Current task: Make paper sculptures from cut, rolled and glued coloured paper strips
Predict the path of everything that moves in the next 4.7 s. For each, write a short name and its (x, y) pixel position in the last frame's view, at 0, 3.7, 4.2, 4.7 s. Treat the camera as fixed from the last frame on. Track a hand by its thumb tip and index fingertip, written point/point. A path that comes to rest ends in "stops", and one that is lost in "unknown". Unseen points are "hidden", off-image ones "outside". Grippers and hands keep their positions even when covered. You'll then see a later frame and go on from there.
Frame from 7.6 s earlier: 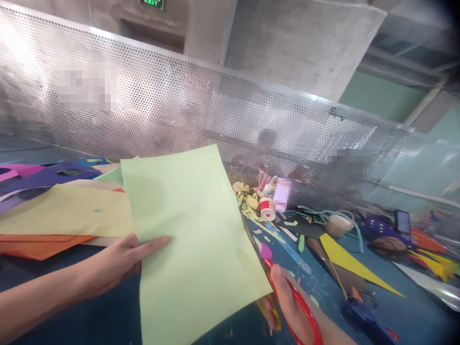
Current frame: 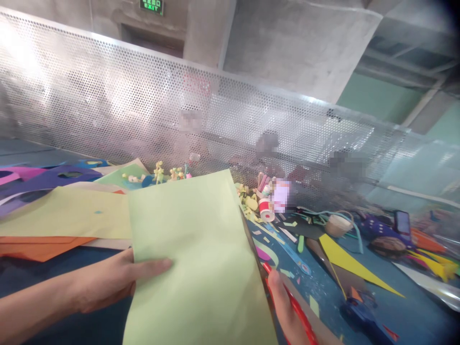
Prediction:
large light green paper sheet: (194, 266) (205, 283) stops
left hand: (172, 262)/(185, 250) (181, 276)/(191, 262) (180, 278)/(191, 267) (182, 278)/(192, 270)
right hand: (266, 273)/(259, 297) (271, 274)/(250, 268) unknown

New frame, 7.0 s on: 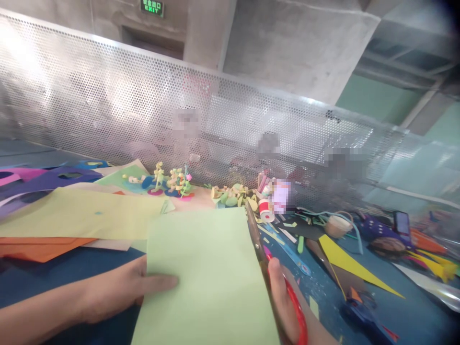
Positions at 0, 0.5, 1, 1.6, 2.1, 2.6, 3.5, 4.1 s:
large light green paper sheet: (205, 286) (104, 266) (104, 262) (97, 254) (97, 254) (97, 254) (98, 257) (93, 218)
red and yellow handled scissors: hidden (310, 256) (306, 243) (293, 258) (294, 263) stops
thin light green paper strip: hidden (256, 265) (256, 265) (256, 265) (238, 245) (218, 282) (238, 230) (230, 245)
left hand: (179, 278)/(191, 272) (128, 203)/(132, 209) (149, 209)/(153, 200) (203, 293)/(213, 289) (197, 296)/(217, 286) (197, 277)/(205, 285) (168, 235)/(169, 217) (130, 190)/(133, 175)

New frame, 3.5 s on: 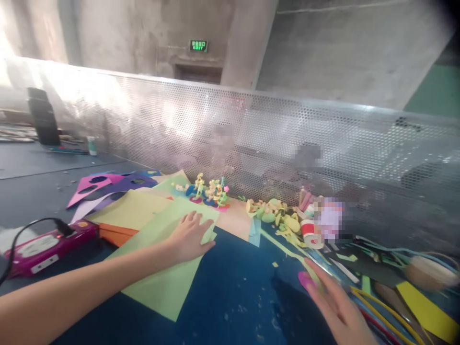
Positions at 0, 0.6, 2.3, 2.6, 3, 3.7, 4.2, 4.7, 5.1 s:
large light green paper sheet: (164, 251) (160, 217) (141, 220) stops
thin light green paper strip: (287, 251) (278, 265) hidden hidden (286, 259) hidden hidden hidden hidden
pale yellow paper sheet: (129, 209) (129, 209) (280, 329) (274, 322) (268, 327) (257, 282) (280, 254) (285, 260) (284, 274)
left hand: (215, 242)/(214, 225) (185, 196)/(186, 183) outside (256, 281)/(255, 279) (245, 268)/(243, 247) (239, 233)/(244, 234) (250, 251)/(258, 255) (260, 268)/(262, 245) (260, 271)/(267, 256)
right hand: (310, 288)/(306, 263) (290, 306)/(284, 270) unknown

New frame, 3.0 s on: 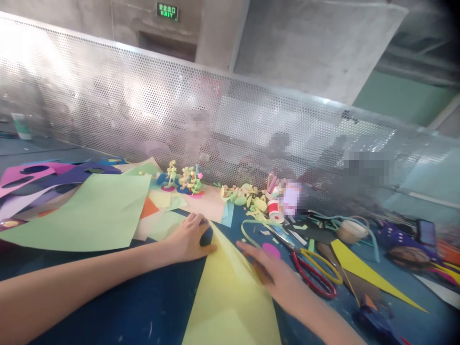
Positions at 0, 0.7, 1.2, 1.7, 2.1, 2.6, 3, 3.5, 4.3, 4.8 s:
pale yellow paper sheet: (231, 292) (223, 257) (244, 230) (248, 234) (246, 246) (246, 247) (246, 247) (248, 247) stops
left hand: (213, 247)/(212, 229) (207, 216)/(213, 217) (216, 230)/(224, 233) (223, 244)/(228, 224) (224, 247)/(232, 233) (224, 248)/(233, 232) (223, 248)/(233, 233) (224, 247)/(232, 236) (225, 251)/(232, 246) (226, 243)/(231, 235)
right hand: (259, 266)/(242, 241) (251, 268)/(250, 243) (267, 245)/(266, 244) (267, 246)/(271, 242) (279, 238)/(273, 238) (277, 239)/(277, 247) (278, 239)/(276, 245) (280, 240)/(280, 249) (279, 241)/(276, 241) (285, 238)/(276, 233)

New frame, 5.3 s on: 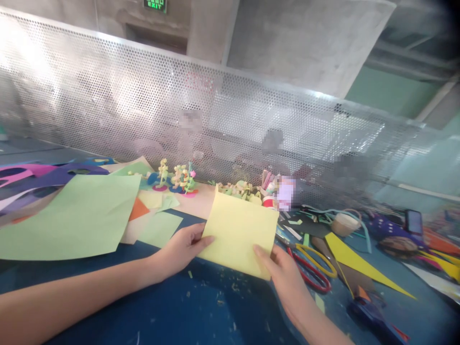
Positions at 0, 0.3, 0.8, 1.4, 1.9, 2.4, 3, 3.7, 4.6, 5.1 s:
pale yellow paper sheet: (239, 233) (241, 233) (243, 234) (242, 236) (238, 223) (239, 223) (223, 220) (243, 229) (230, 273) (223, 270)
left hand: (216, 240)/(223, 230) (217, 240)/(223, 229) (224, 258)/(230, 250) (227, 270)/(231, 264) (230, 263)/(234, 254) (234, 265)/(239, 259) (225, 250)/(229, 243) (230, 259)/(232, 261) (199, 215)/(223, 227) (216, 242)/(221, 245)
right hand: (258, 245)/(251, 239) (258, 245)/(253, 238) (260, 246)/(257, 240) (259, 245)/(257, 237) (232, 270)/(222, 261) (245, 258)/(236, 274) (286, 229)/(266, 229) (254, 247)/(248, 255) (262, 244)/(247, 243) (251, 252)/(253, 253)

